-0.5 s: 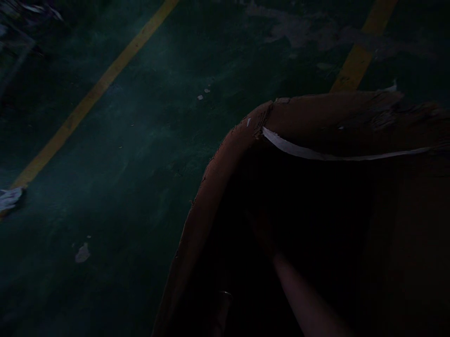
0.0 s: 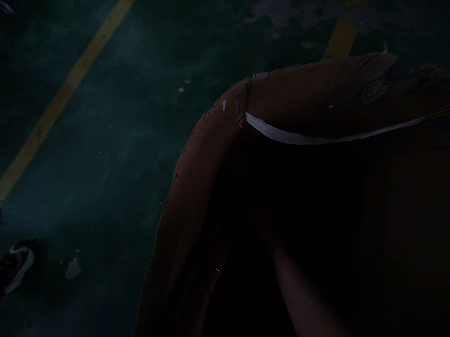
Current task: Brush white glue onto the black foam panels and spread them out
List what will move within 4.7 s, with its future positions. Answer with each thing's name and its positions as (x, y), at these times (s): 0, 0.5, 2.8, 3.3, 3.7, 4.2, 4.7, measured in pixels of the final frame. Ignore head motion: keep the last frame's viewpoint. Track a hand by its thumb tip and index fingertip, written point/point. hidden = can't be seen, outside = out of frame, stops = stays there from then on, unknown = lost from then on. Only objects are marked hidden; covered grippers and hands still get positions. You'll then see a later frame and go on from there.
left hand: (228, 205)/(241, 210) (229, 206)/(234, 214) (255, 196)/(248, 183) (278, 180)/(276, 172) (272, 206)/(267, 211) (271, 219)/(262, 227) (270, 229)/(267, 218)

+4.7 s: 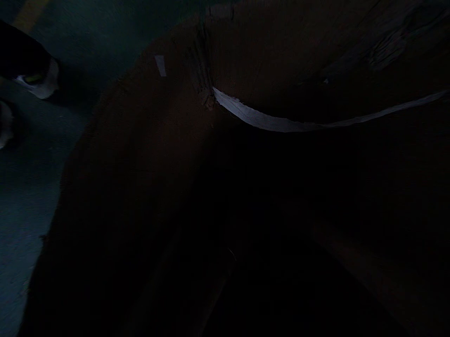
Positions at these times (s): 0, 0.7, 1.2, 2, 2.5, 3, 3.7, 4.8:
left hand: (253, 233)/(250, 220) (260, 215)/(258, 193) (269, 214)/(261, 194) (254, 218)/(252, 206) (253, 218)/(252, 204) (254, 225)/(254, 202) (261, 227)/(257, 197) (257, 232)/(262, 211)
right hand: (270, 200)/(271, 195) (284, 195)/(285, 192) (300, 205)/(301, 199) (286, 195)/(292, 183) (286, 199)/(288, 185) (283, 194)/(279, 187) (285, 199)/(291, 187) (284, 237)/(279, 221)

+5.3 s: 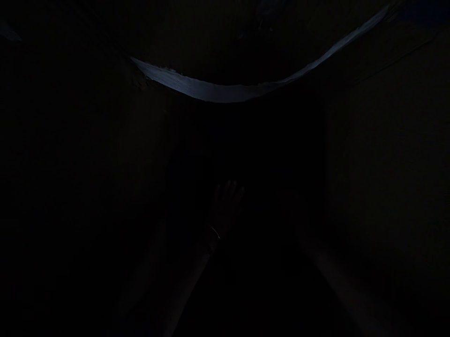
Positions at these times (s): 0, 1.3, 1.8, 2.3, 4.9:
left hand: (242, 208)/(244, 189) (246, 198)/(245, 174) (249, 203)/(247, 176) (250, 206)/(250, 181) (255, 190)/(252, 182)

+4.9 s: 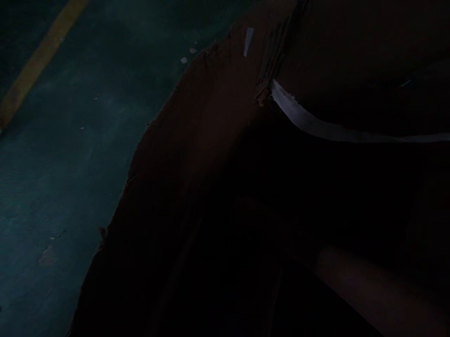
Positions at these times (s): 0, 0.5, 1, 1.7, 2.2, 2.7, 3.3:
left hand: (297, 229)/(294, 218) (295, 226)/(280, 226) (300, 234)/(296, 222) (298, 233)/(294, 220) stops

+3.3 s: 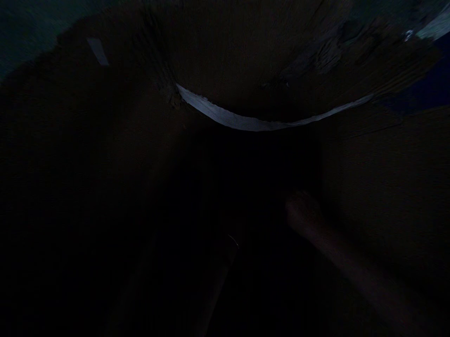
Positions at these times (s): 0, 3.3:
left hand: (250, 218)/(247, 206) (232, 224)/(221, 194)
right hand: (281, 207)/(274, 197) (184, 244)/(184, 231)

